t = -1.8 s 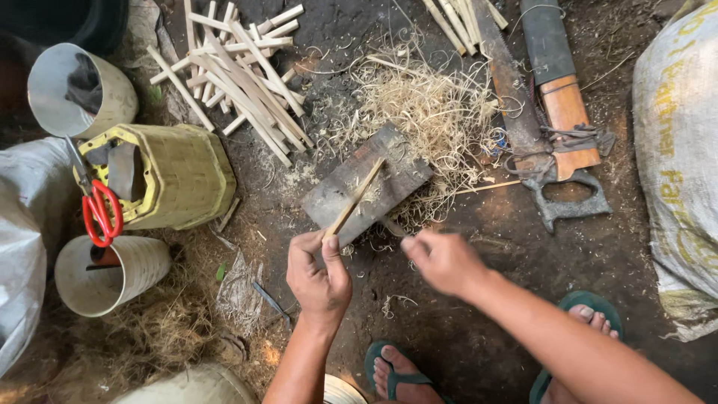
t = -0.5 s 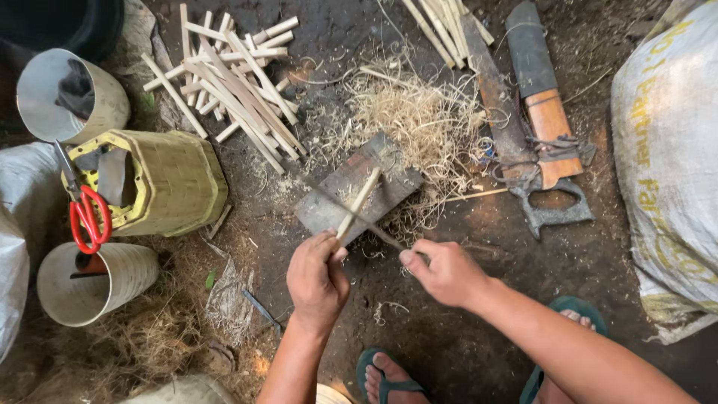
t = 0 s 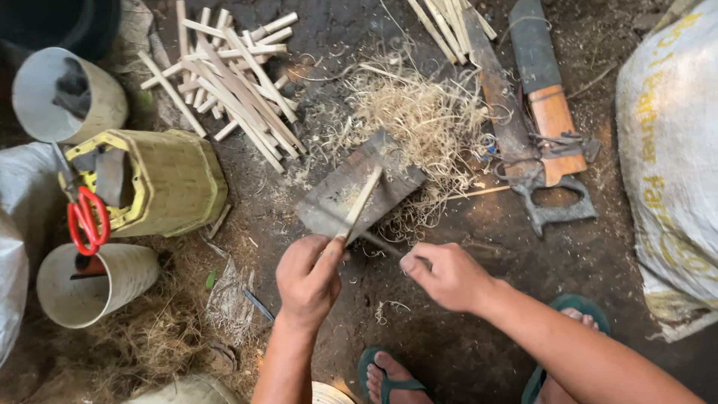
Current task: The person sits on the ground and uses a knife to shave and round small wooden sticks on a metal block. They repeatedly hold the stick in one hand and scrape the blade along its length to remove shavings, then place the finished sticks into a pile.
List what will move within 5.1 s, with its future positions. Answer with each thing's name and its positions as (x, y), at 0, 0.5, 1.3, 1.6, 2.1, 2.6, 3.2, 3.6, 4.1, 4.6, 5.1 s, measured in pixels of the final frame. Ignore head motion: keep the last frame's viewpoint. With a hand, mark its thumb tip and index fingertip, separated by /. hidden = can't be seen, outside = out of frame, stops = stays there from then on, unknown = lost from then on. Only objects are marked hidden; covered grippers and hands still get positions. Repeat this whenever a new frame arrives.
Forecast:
pale wooden stick: (359, 206) (357, 205) (356, 208) (354, 209) (352, 213) (333, 200) (349, 208) (357, 218) (371, 224) (328, 233) (329, 209)
long dark-bladed knife: (359, 230) (339, 225) (388, 204) (390, 205) (397, 193) (405, 192) (339, 222) (339, 222) (339, 222) (339, 222) (393, 171)
left hand: (340, 249)/(340, 241) (346, 248)/(337, 243) (338, 246)/(334, 245) (337, 249)/(333, 247) (333, 252)/(328, 251) (288, 236)/(289, 231) (279, 254)/(295, 259) (287, 258)/(304, 263) (309, 254)/(329, 259) (306, 226)/(308, 201) (299, 209)/(295, 191)
right hand: (407, 264)/(419, 270) (407, 257)/(419, 266) (402, 234)/(416, 246) (405, 225)/(417, 237) (419, 213)/(435, 229) (420, 219)/(418, 235) (412, 194)/(391, 179) (434, 159)/(416, 180) (390, 234)/(378, 196) (334, 243)/(338, 222) (437, 215)/(453, 202)

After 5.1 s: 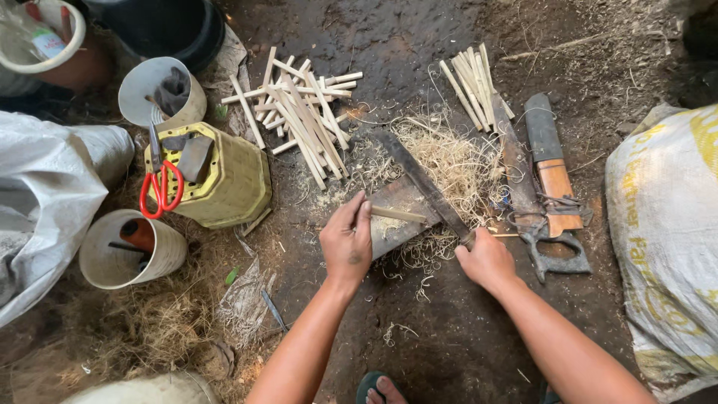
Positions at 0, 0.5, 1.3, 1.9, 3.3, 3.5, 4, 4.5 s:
long dark-bladed knife: (435, 199) (403, 218) (428, 221) (428, 211) (368, 179) (364, 177) (411, 203) (412, 220)
left hand: (366, 207)/(363, 194) (373, 215)/(369, 205) (377, 216)/(375, 213) (375, 212)/(373, 209) (367, 224)/(367, 224) (369, 224)/(366, 221) (367, 222)/(365, 223) (371, 218)/(368, 218)
right hand: (460, 248)/(474, 241) (415, 257)/(414, 273) (429, 254)/(433, 277) (437, 249)/(441, 276) (411, 260)/(412, 269) (410, 253)/(412, 264) (424, 257)/(431, 272) (432, 253)/(438, 271)

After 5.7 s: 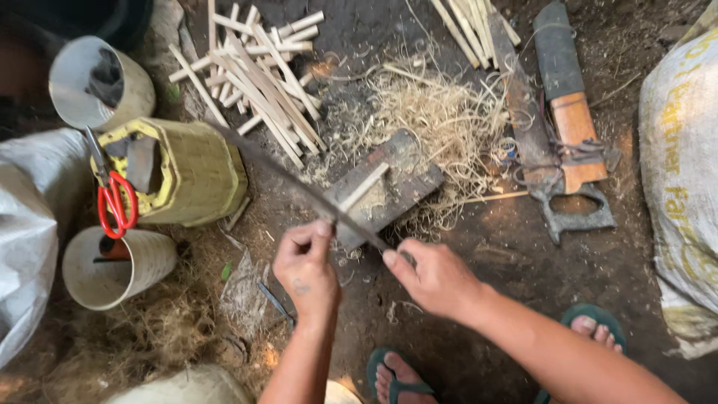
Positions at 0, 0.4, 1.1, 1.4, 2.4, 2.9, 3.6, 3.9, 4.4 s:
pale wooden stick: (359, 192) (355, 189) (352, 195) (354, 185) (350, 197) (351, 193) (348, 186) (343, 198) (343, 190)
long dark-bladed knife: (314, 195) (306, 200) (329, 188) (365, 210) (401, 193) (352, 204) (320, 185) (394, 194) (398, 189)
right hand: (389, 255)/(400, 259) (383, 257)/(395, 259) (387, 247)/(400, 255) (394, 246)/(405, 253) (416, 218)/(430, 232) (386, 240)/(399, 254) (400, 240)/(414, 247) (410, 212)/(425, 235) (415, 211)/(431, 234)

